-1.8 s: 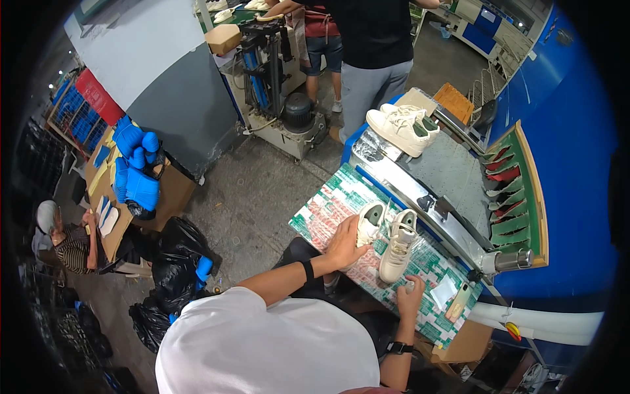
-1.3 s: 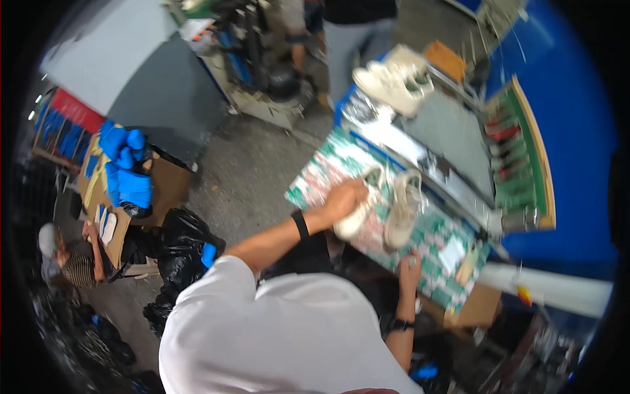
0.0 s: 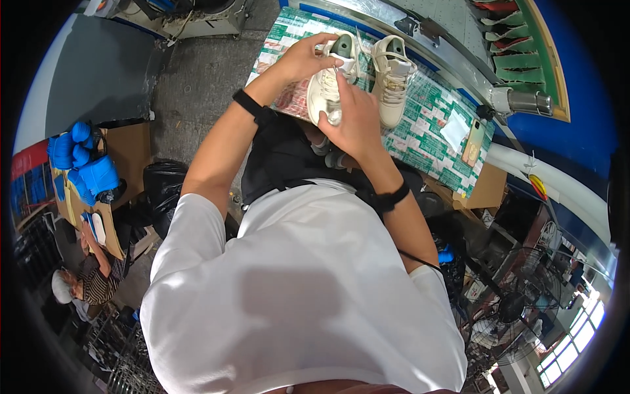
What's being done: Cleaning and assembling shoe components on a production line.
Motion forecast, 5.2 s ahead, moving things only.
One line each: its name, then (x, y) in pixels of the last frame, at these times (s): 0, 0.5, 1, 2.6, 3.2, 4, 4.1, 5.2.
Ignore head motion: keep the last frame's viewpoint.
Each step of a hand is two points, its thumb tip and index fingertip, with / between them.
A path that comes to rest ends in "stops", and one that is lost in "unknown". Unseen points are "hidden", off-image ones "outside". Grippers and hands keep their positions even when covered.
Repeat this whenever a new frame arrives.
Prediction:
cream sneaker with green insole: (331, 79) (331, 78) (334, 78) (335, 84) (336, 77) (335, 77) (335, 76) (310, 68)
awl with white wrapped handle: (335, 114) (332, 114) (338, 129) (361, 133) (329, 108) (327, 108) (321, 107) (401, 131)
left hand: (341, 63)/(338, 41) (341, 61)/(334, 50) (347, 62)/(332, 55) (354, 61)/(332, 59) (358, 69)/(335, 64) (358, 68)/(333, 63) (356, 68)/(331, 63) (320, 74)/(305, 50)
right hand: (327, 114)/(344, 73) (326, 116)/(338, 78) (321, 134)/(327, 99) (350, 130)/(362, 97) (317, 113)/(334, 83) (316, 110)/(330, 82) (314, 112)/(327, 83) (397, 126)/(423, 112)

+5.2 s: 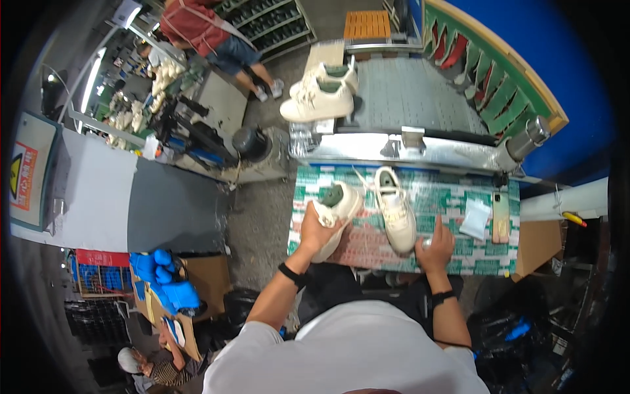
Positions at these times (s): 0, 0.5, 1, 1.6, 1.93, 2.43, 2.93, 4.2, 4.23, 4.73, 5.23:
cream sneaker with green insole: (333, 217) (315, 183) stops
cream sneaker with green insole: (394, 210) (394, 210) (383, 232) (382, 236) (381, 229) stops
awl with white wrapped handle: (427, 243) (428, 241) (400, 266) (394, 276) (381, 269) (384, 264) (372, 287) (405, 266) (402, 263) (401, 285) (384, 270)
left hand: (342, 220)/(324, 202) (362, 207)/(345, 180) (390, 240)/(381, 224) (357, 210)/(358, 210) (379, 213)/(369, 186) (387, 217)/(387, 195) (383, 217)/(383, 196) (389, 219)/(387, 195) stops
right hand: (424, 239)/(442, 216) (422, 237)/(430, 217) (390, 268)/(398, 248) (386, 274)/(396, 242) (379, 265)/(380, 236) (383, 261)/(383, 232) (359, 299)/(354, 272) (394, 273)/(401, 242) (393, 269)/(399, 239) (396, 282)/(402, 254) (379, 269)/(384, 238)

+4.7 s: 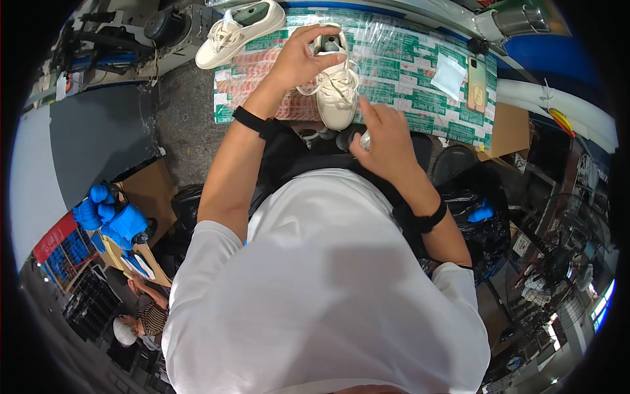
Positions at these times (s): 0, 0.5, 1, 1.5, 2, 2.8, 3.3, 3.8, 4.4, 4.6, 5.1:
cream sneaker with green insole: (238, 33) (238, 33) (238, 33) (238, 33) (238, 33) outside outside stops
cream sneaker with green insole: (336, 79) (333, 77) (334, 80) (335, 79) (338, 79) (339, 79) (324, 77) (294, 61) outside outside outside
awl with white wrapped handle: (365, 139) (340, 119) (361, 143) (352, 159) (397, 86) (397, 86) (397, 86) (393, 85) (387, 84) (386, 86) (398, 69)
left hand: (342, 58)/(338, 30) (344, 59)/(339, 31) (345, 61)/(340, 33) (343, 63)/(337, 33) (269, 64)/(237, 37) outside (300, 15)/outside (303, 66)/(278, 49) outside (280, 9)/outside (289, 49)/(271, 23)
right hand: (357, 136)/(362, 98) (333, 119)/(336, 78) (350, 146)/(351, 108) (340, 161)/(334, 123) (367, 89)/(389, 60) (325, 109)/(359, 72) (312, 98)/(350, 71) (382, 86)/(384, 63) (383, 85)/(381, 68) (383, 85)/(382, 68) outside

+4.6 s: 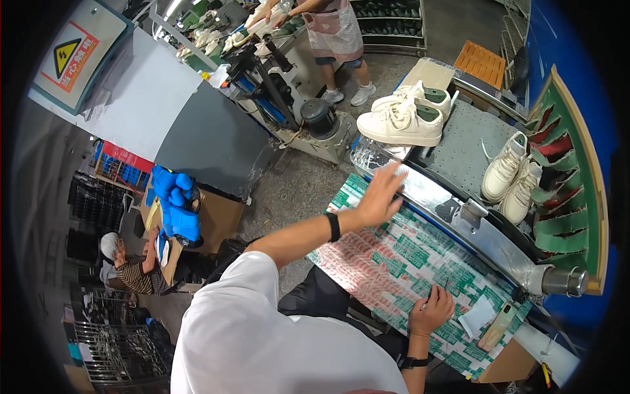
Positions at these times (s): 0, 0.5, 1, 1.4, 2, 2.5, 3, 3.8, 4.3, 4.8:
cream sneaker with green insole: (505, 167) (505, 167) (493, 167) (501, 153) (421, 242) (398, 261) (398, 261) (402, 254) (389, 250) (386, 256)
cream sneaker with green insole: (522, 192) (522, 192) (522, 192) (522, 192) (522, 192) (522, 192) (527, 184) (420, 304) (413, 293) (404, 284)
left hand: (397, 200)/(406, 170) (385, 232)/(386, 203) (394, 242)/(395, 213) (399, 240)/(400, 213) (390, 226)/(392, 206) (388, 226)/(388, 206) (391, 227)/(394, 208) (400, 266)/(392, 233) (395, 257)/(392, 222) (388, 276)/(377, 237)
right hand: (429, 299)/(436, 286) (478, 221)/(501, 201) (502, 144)/(515, 132) (496, 149)/(525, 140) (418, 254)/(443, 240) (515, 187)/(545, 185) (532, 180)/(530, 180) (423, 301)/(440, 289) (415, 287)/(440, 282) (424, 303)/(442, 290)

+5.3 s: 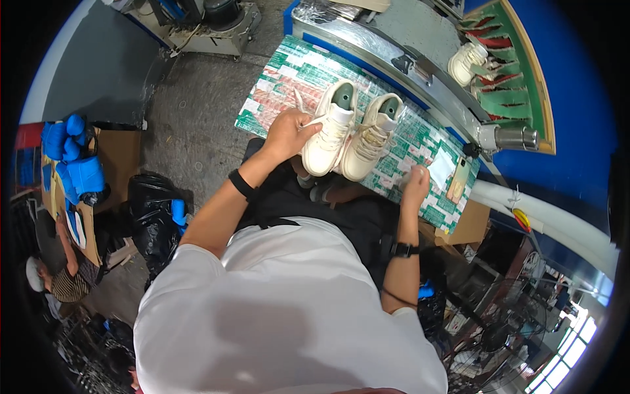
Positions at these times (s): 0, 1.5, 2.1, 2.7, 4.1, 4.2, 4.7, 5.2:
cream sneaker with green insole: (329, 128) (325, 126) (323, 127) (321, 127) (308, 120) (309, 117) (307, 87) (307, 87)
cream sneaker with green insole: (372, 137) (372, 137) (372, 137) (372, 137) (372, 137) (372, 137) (374, 141) (352, 132)
awl with white wrapped handle: hidden (340, 176) (348, 203) (342, 190) (394, 179) (396, 182) (381, 171) hidden
left hand: (316, 126)/(303, 119) (348, 109)/(348, 86) (343, 107)/(348, 83) (346, 109)/(347, 83) (327, 117)/(311, 81) (323, 108)/(310, 77) (356, 118)/(367, 96) (336, 117)/(331, 105)
right hand: (407, 165)/(411, 165) (331, 173)/(355, 138) (339, 205)/(357, 171) (327, 192)/(349, 156) (385, 175)/(412, 163) (388, 175)/(415, 165) (374, 166)/(409, 159) (371, 169)/(399, 157)

